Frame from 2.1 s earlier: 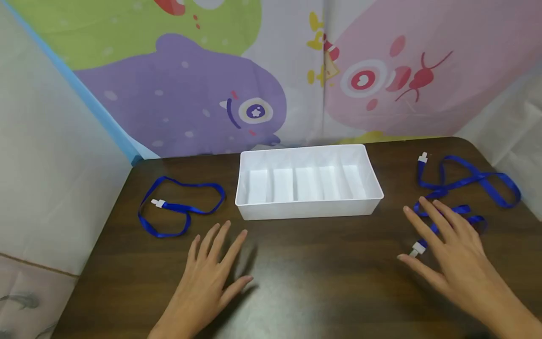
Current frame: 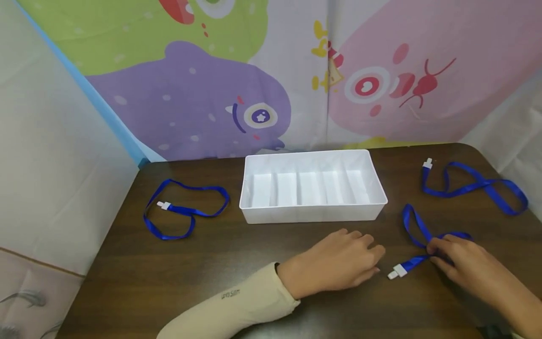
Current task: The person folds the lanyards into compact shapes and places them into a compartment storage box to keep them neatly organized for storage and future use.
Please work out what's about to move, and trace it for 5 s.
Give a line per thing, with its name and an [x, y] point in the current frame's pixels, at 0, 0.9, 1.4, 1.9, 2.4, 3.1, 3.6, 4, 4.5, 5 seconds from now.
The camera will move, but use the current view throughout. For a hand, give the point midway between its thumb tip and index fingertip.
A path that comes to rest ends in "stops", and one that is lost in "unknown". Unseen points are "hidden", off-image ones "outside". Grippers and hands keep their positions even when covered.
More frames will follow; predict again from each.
blue lanyard with white clip: [428, 245] [424, 250] [422, 250] [423, 250] [430, 255] [420, 245] [406, 228] [401, 216] [380, 222] [388, 206]
left hand: [368, 259] [380, 256] [384, 259] [386, 250] [401, 245] [380, 229] [341, 215] [313, 206] [283, 211] [279, 188]
right hand: [419, 255] [417, 253] [416, 254] [421, 253] [400, 253] [418, 249] [405, 234] [388, 220] [376, 224] [385, 207]

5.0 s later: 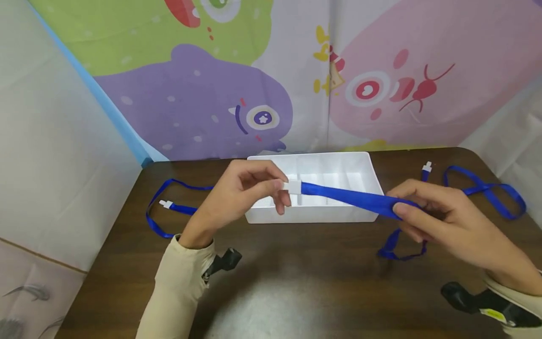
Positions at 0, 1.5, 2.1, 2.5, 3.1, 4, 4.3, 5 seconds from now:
blue lanyard with white clip: [386, 206] [388, 206] [381, 238] [391, 236] [406, 216] [333, 263] [361, 267] [368, 219]
left hand: [281, 187] [282, 197] [365, 235] [357, 253] [320, 213] [323, 231] [312, 214] [299, 208]
right hand: [384, 207] [399, 209] [388, 242] [398, 230] [436, 218] [320, 227] [330, 222] [367, 229]

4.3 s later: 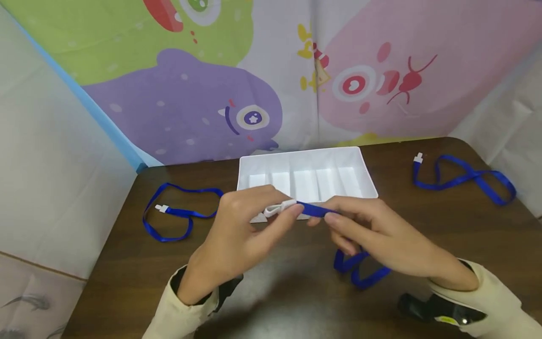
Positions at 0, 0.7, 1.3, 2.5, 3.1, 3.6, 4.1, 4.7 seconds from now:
blue lanyard with white clip: [346, 260] [351, 213] [355, 214] [349, 206] [349, 197] [347, 194] [341, 192] [338, 192]
left hand: [296, 210] [284, 205] [276, 208] [234, 204] [221, 201] [221, 195] [218, 196] [211, 195]
right hand: [315, 217] [352, 222] [360, 222] [374, 212] [375, 202] [385, 202] [381, 204] [376, 202]

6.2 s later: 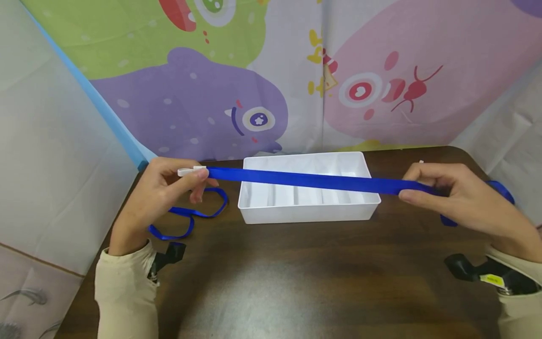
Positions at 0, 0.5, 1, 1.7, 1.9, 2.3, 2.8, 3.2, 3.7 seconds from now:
blue lanyard with white clip: [335, 182] [334, 181] [326, 178] [322, 179] [322, 180] [319, 175] [317, 173] [316, 178] [312, 173]
left hand: [203, 182] [205, 183] [198, 178] [193, 176] [196, 176] [196, 175] [197, 173] [193, 171] [190, 170]
right hand: [393, 193] [399, 194] [405, 188] [413, 187] [414, 188] [416, 185] [423, 182] [423, 185] [433, 177]

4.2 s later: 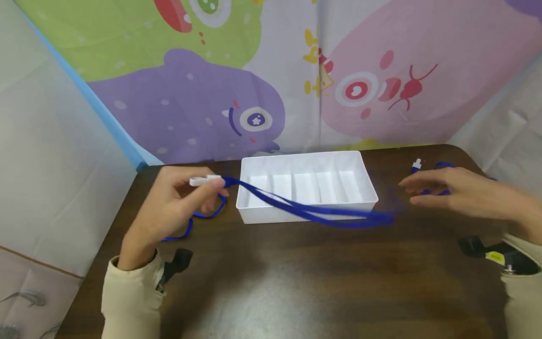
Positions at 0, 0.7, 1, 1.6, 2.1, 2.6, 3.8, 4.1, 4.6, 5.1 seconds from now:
blue lanyard with white clip: [303, 211] [291, 231] [296, 227] [311, 234] [318, 230] [326, 226] [339, 216] [334, 210] [334, 207] [330, 202]
left hand: [219, 190] [261, 227] [252, 214] [257, 218] [241, 210] [236, 201] [220, 188] [209, 184] [209, 184] [207, 180]
right hand: [394, 191] [279, 240] [295, 234] [309, 243] [313, 241] [328, 232] [356, 226] [362, 227] [369, 218] [379, 218]

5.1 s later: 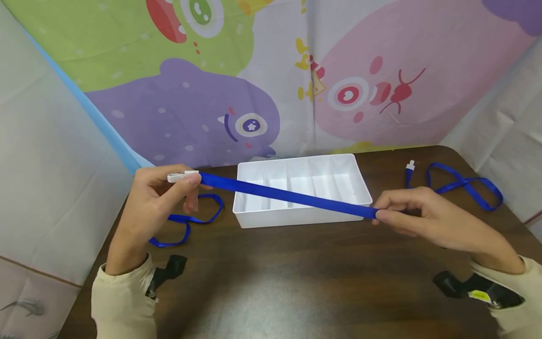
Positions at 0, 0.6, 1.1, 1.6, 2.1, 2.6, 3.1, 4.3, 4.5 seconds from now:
blue lanyard with white clip: [322, 203] [320, 193] [315, 187] [315, 182] [316, 180] [321, 179] [322, 179] [323, 203] [323, 210]
left hand: [202, 185] [198, 179] [190, 176] [187, 176] [192, 177] [196, 179] [197, 185] [217, 179] [227, 184]
right hand: [371, 218] [398, 211] [420, 205] [435, 193] [443, 188] [446, 183] [441, 180] [426, 191] [420, 199]

